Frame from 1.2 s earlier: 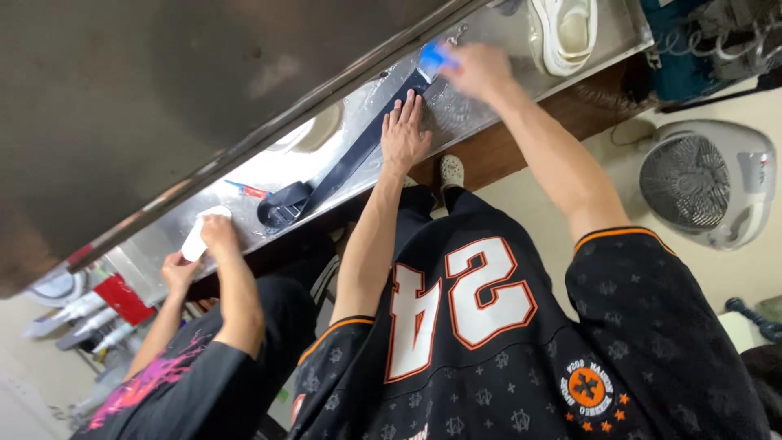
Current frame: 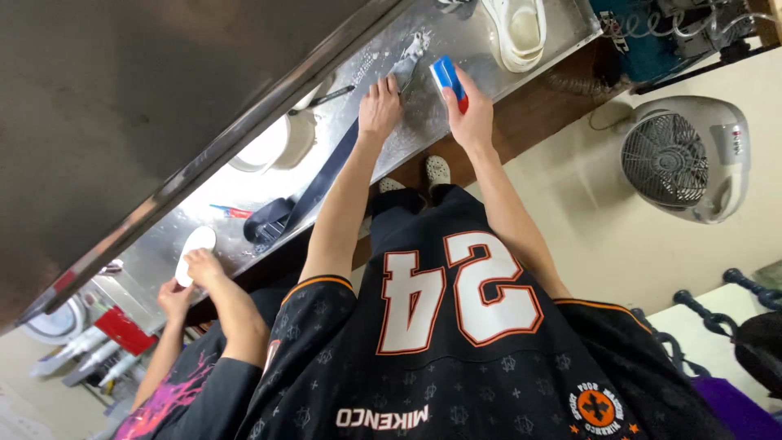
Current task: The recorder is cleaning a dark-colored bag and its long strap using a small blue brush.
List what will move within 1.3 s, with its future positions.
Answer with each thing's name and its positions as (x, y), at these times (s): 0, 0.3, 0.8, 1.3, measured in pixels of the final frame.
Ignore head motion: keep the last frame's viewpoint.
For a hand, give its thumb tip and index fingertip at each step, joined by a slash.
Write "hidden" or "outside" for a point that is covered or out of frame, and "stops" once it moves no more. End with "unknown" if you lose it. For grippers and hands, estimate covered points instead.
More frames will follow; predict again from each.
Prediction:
small blue scrub brush: (448, 81) (456, 86) (417, 90) (425, 100)
long dark bag strap: (330, 171) (335, 154) (344, 185) (343, 191)
left hand: (392, 97)/(387, 74) (385, 91)/(386, 76) (393, 145)/(394, 121) (394, 149)/(397, 124)
right hand: (443, 87)/(451, 65) (454, 92)/(461, 73) (420, 101)/(420, 71) (430, 113)/(425, 88)

